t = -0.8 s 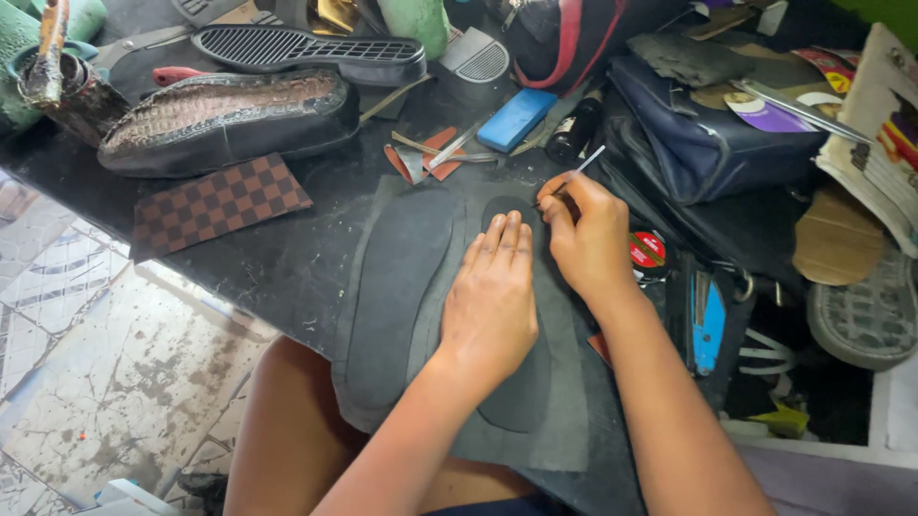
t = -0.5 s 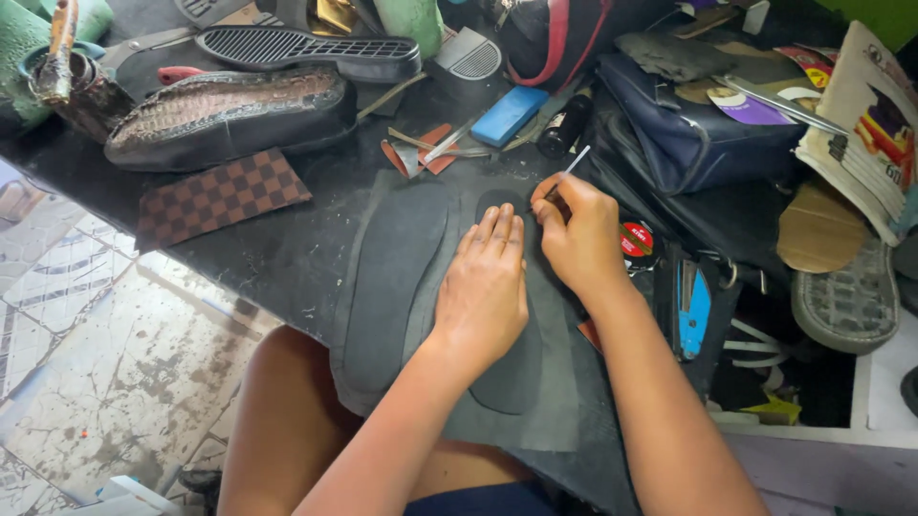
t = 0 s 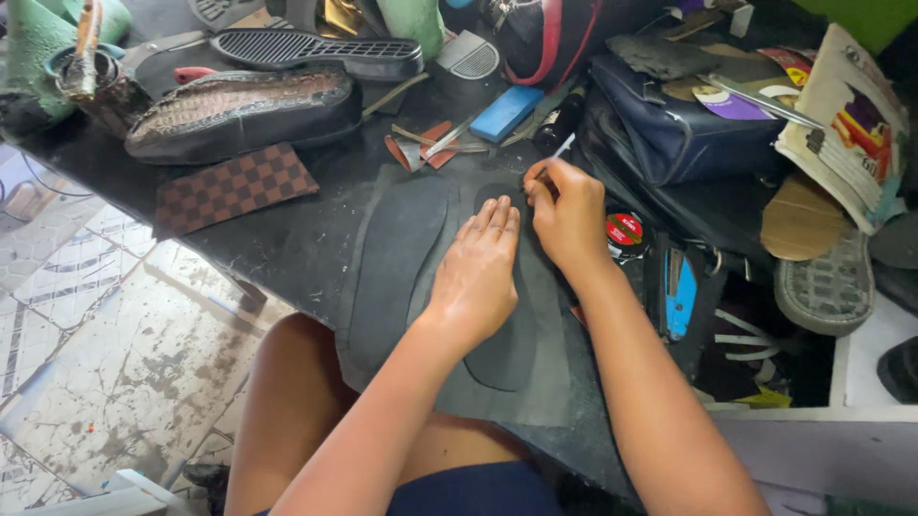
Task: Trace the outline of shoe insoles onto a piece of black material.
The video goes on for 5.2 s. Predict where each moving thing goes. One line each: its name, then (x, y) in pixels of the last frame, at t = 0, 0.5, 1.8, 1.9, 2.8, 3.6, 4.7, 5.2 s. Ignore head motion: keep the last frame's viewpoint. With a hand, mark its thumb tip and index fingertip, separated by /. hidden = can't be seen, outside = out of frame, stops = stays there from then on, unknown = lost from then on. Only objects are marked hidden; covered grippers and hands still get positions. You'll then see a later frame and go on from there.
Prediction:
thin white pen: (551, 159) (562, 199) (561, 229) (562, 230) (581, 296) (578, 321) (553, 379) (518, 408)
left hand: (497, 266)/(509, 208) (504, 258)/(511, 205) stops
right hand: (534, 181)/(531, 184) (540, 218)/(534, 218) (538, 264)/(536, 256) (538, 267)/(537, 259) (547, 321)/(548, 316) (544, 342)/(547, 338) (521, 386)/(522, 385) (498, 399)/(501, 400)

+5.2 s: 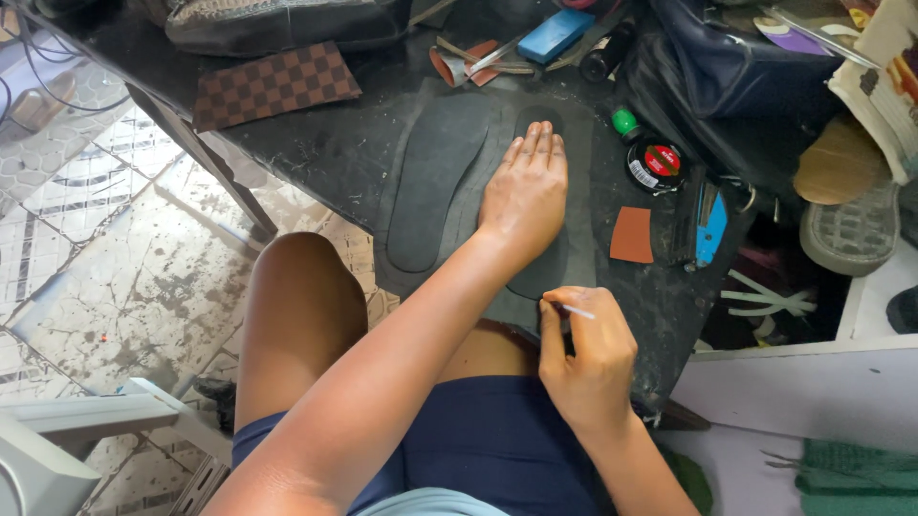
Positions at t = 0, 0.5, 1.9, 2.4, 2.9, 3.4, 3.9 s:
thin white pen: (569, 308) (557, 316) (579, 321) (627, 307) (624, 277) (674, 245) (640, 248)
left hand: (551, 177)/(553, 134) (552, 176)/(553, 134) (551, 178)/(554, 133) (553, 178)/(555, 135) (553, 180)/(556, 133) (556, 176)/(560, 136) (588, 181)/(566, 180)
right hand: (549, 301)/(553, 299) (531, 300)/(536, 296) (544, 303)/(547, 300) (579, 298)/(583, 294) (580, 281)/(583, 275) (604, 235)/(613, 230) (589, 250)/(596, 247)

